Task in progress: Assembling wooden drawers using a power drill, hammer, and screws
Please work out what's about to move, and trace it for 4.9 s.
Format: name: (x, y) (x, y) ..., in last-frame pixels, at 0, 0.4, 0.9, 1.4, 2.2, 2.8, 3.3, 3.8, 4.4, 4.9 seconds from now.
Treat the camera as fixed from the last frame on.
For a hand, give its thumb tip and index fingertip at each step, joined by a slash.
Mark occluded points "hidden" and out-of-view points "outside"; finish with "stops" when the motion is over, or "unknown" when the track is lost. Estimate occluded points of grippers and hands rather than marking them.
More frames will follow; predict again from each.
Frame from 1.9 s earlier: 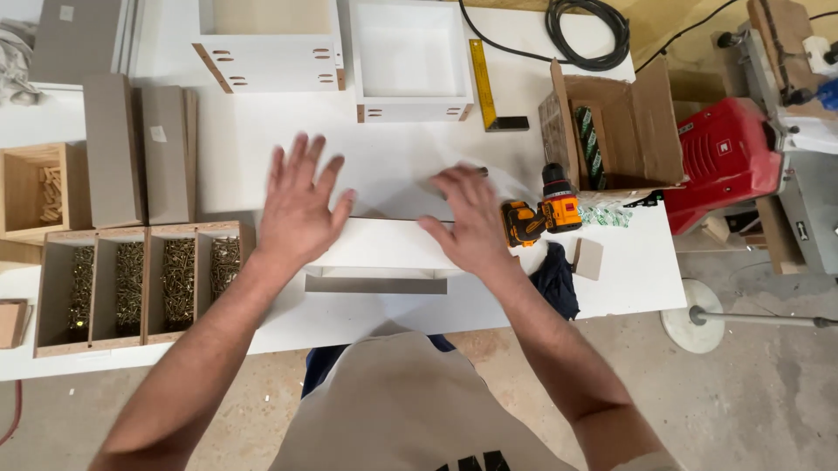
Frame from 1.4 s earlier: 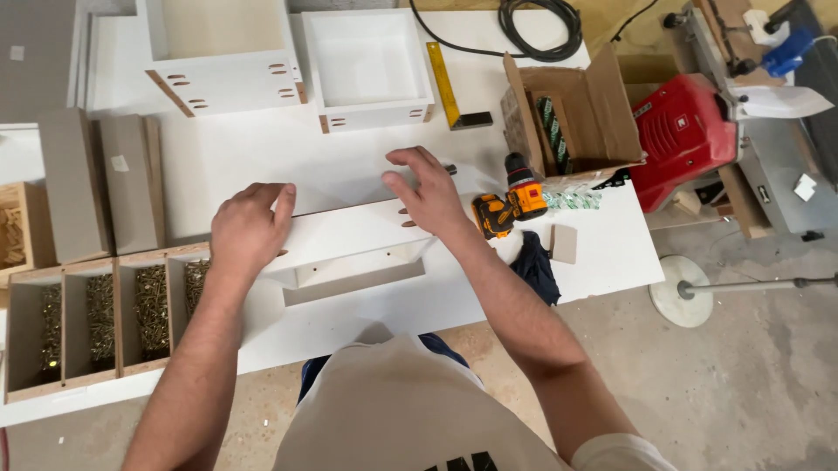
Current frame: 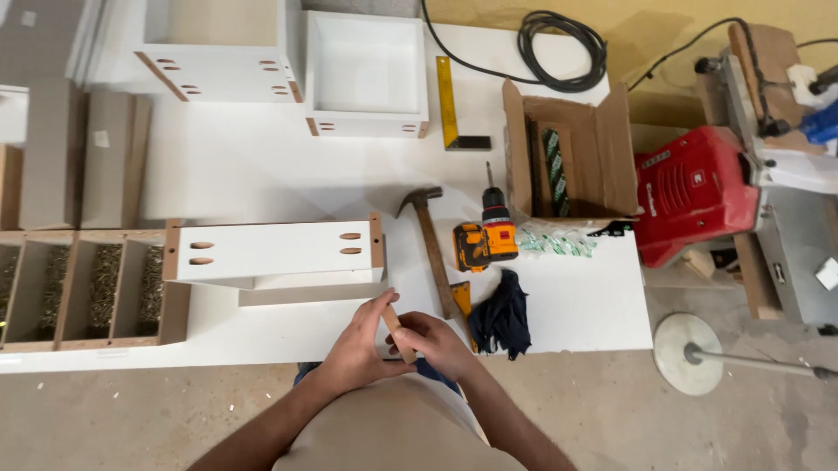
small wooden block: (398, 334) (186, 316) (105, 249) (129, 242) (139, 243) (375, 230) (376, 230) (394, 267) (426, 253) (429, 267)
claw hammer: (431, 246) (432, 241) (449, 242) (217, 253) (337, 228) (465, 274) (452, 255) (584, 327) (575, 305) (561, 315)
left hand: (410, 370)/(394, 293) (247, 355)/(187, 259) (165, 291)/(136, 193) (174, 290)/(158, 198) (183, 302)/(167, 197) (382, 276)/(379, 190) (378, 274)/(378, 192) (399, 316)/(402, 220) (434, 276)/(432, 245) (335, 355)/(327, 361)
right hand: (395, 329)/(389, 325) (424, 260)/(443, 252) (441, 247)/(439, 251) (236, 295)/(256, 266) (348, 275)/(345, 251) (469, 304)/(464, 298) (467, 288)/(473, 275) (561, 336)/(562, 306) (566, 319)/(584, 317) (480, 266)/(503, 250)

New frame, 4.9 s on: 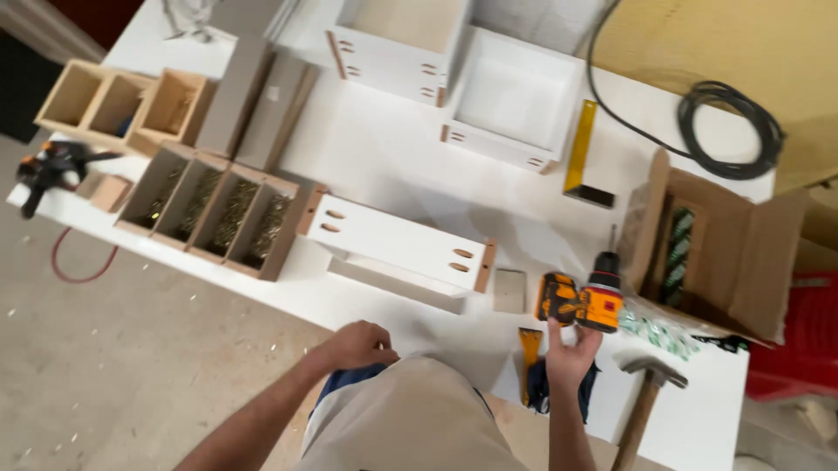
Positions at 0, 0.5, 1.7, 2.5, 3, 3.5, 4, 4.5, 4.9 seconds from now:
orange cordless drill: (589, 301) (567, 324) (370, 352) (395, 342) (361, 292) (333, 263) (301, 252) (322, 256) (317, 253)
handful of screws: hidden hidden (339, 289) (356, 278) (370, 268) (367, 264) (374, 272) (381, 279) (384, 277)
left hand: (394, 355)/(384, 356) (260, 231)/(267, 229) (335, 283)/(338, 277) (355, 273)/(355, 270) (365, 270)/(364, 273) (364, 264)/(364, 267) (377, 275)/(374, 274) (388, 285)/(393, 278) (394, 285)/(397, 279)
right hand: (560, 326)/(590, 319) (562, 308)/(578, 307) (383, 366)/(400, 367) (431, 360)/(434, 358) (386, 320)/(400, 331) (367, 288)/(391, 292) (339, 257)/(368, 253) (364, 267)/(381, 265) (358, 251)/(380, 267)

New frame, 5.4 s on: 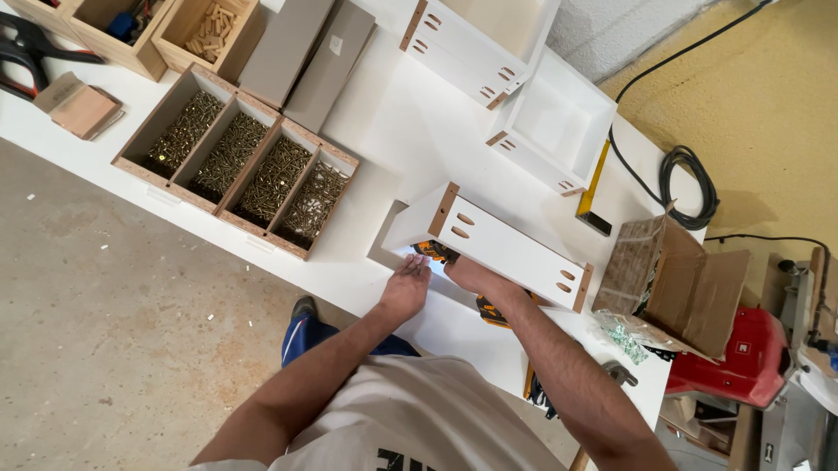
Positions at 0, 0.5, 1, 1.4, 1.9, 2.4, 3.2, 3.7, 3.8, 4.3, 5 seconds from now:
orange cordless drill: (440, 254) (440, 253) (465, 291) (497, 353) (510, 361) (505, 324) (509, 295) (511, 298) (511, 298) (510, 299) (504, 299)
handful of screws: (414, 268) (412, 265) (432, 280) (451, 294) (468, 298) (468, 281) hidden hidden hidden hidden hidden
left hand: (427, 278)/(425, 271) (426, 278)/(425, 271) (421, 277)/(423, 267) (454, 283)/(455, 281) (477, 292)/(473, 289) (470, 280)/(467, 281) (463, 284)/(466, 279) (446, 285)/(454, 281) (448, 282)/(455, 281) (449, 279)/(452, 282) (441, 293)/(451, 286)
right hand: (440, 247)/(450, 254) (446, 249)/(452, 258) (456, 311)/(470, 317) (482, 364)/(493, 365) (488, 369)/(504, 376) (484, 335)/(494, 351) (493, 298)/(495, 315) (495, 301)/(493, 318) stops

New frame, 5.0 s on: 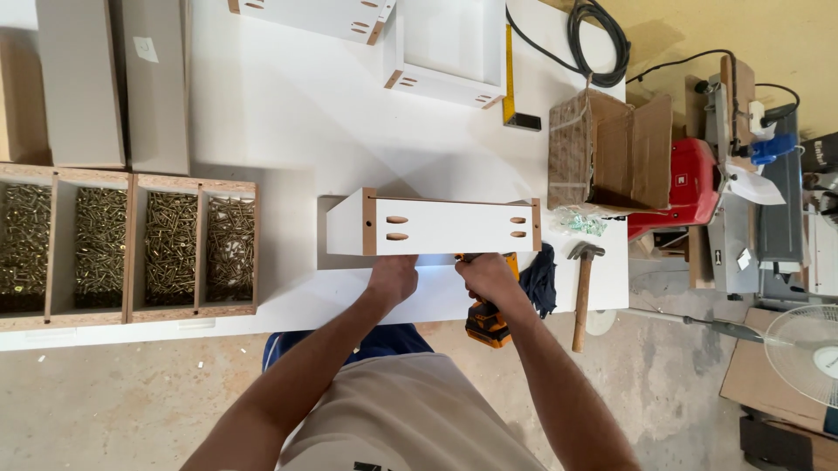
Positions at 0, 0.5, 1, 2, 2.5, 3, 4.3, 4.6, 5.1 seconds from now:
orange cordless drill: (471, 260) (471, 303) (577, 281) (571, 209) stops
left hand: (409, 268)/(416, 255) (410, 262)/(415, 249) (428, 263)/(428, 243) (384, 377)/(369, 384) (459, 344)/(462, 300) (330, 299)/(332, 298) (323, 189)/(360, 185) (326, 189)/(360, 185) (338, 196)/(366, 183)
right hand: (461, 268)/(467, 286) (465, 323)/(478, 332) (553, 281)/(561, 276) (555, 242)/(563, 235) (474, 326)/(435, 330) (418, 258)/(432, 191) (474, 244)/(485, 217) (471, 244)/(482, 215) (461, 254)/(474, 227)

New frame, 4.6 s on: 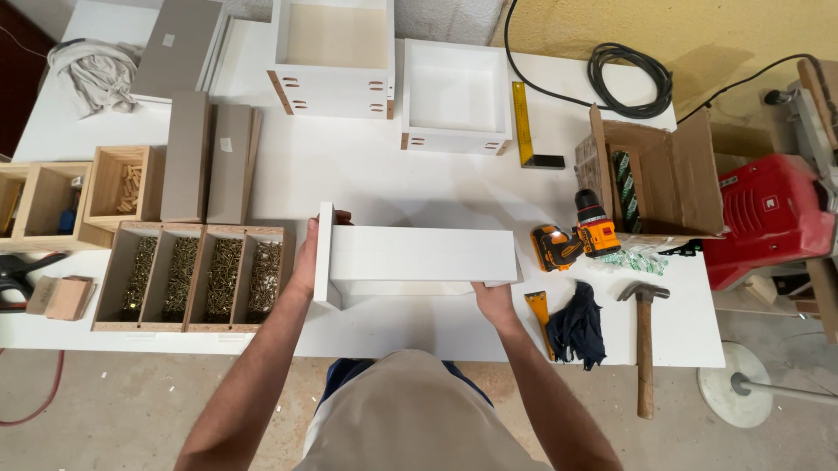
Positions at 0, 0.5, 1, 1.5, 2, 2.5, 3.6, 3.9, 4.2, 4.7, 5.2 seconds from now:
drawer slides in green-printed wrapper: (625, 190) (625, 190) (625, 190) (625, 190) (628, 189) (619, 180) (521, 316) (543, 316) (575, 311) (570, 309) (567, 311)
left hand: (308, 216)/(346, 216) (311, 219)/(347, 212) (399, 345)/(403, 340) (495, 349)/(510, 332) (548, 340)/(545, 340) (544, 350)/(542, 346) (483, 335)/(480, 314) (518, 353)/(514, 339) (613, 323)/(605, 290) (596, 292)/(612, 274) (598, 312)/(594, 300)
right hand: (470, 273)/(482, 245) (457, 281)/(474, 256) (485, 331)/(469, 357) (558, 338)/(547, 331) (642, 181)/(649, 196) (630, 187)/(633, 201) (610, 302)/(607, 286) (619, 289)/(613, 288) (619, 282)/(641, 305) (618, 310)/(609, 296) (606, 305)/(607, 308)

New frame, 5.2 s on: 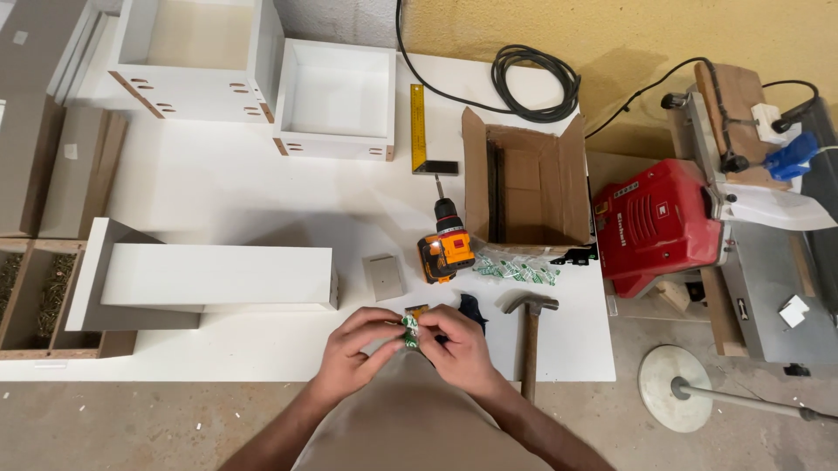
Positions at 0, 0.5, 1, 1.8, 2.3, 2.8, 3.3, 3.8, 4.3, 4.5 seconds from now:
drawer slides in green-printed wrapper: (410, 331) (395, 352) (394, 350) (392, 340) (394, 341) (386, 331) (387, 329) (387, 340) (394, 326) (388, 337)
left hand: (400, 338)/(400, 324) (389, 358)/(391, 355) (391, 357)/(391, 345) (385, 339)/(384, 337) (389, 347)/(391, 336) (369, 333)/(374, 335) (372, 334)/(370, 333) (373, 329)/(378, 321) (395, 347)/(389, 317) (379, 351)/(375, 333)
right hand: (418, 328)/(419, 332) (408, 350)/(407, 353) (413, 348)/(410, 350) (403, 343)/(404, 332) (402, 336)/(401, 336) (409, 333)/(397, 335) (399, 344)/(406, 332) (405, 322)/(397, 321) (422, 318)/(412, 298) (441, 331)/(434, 306)

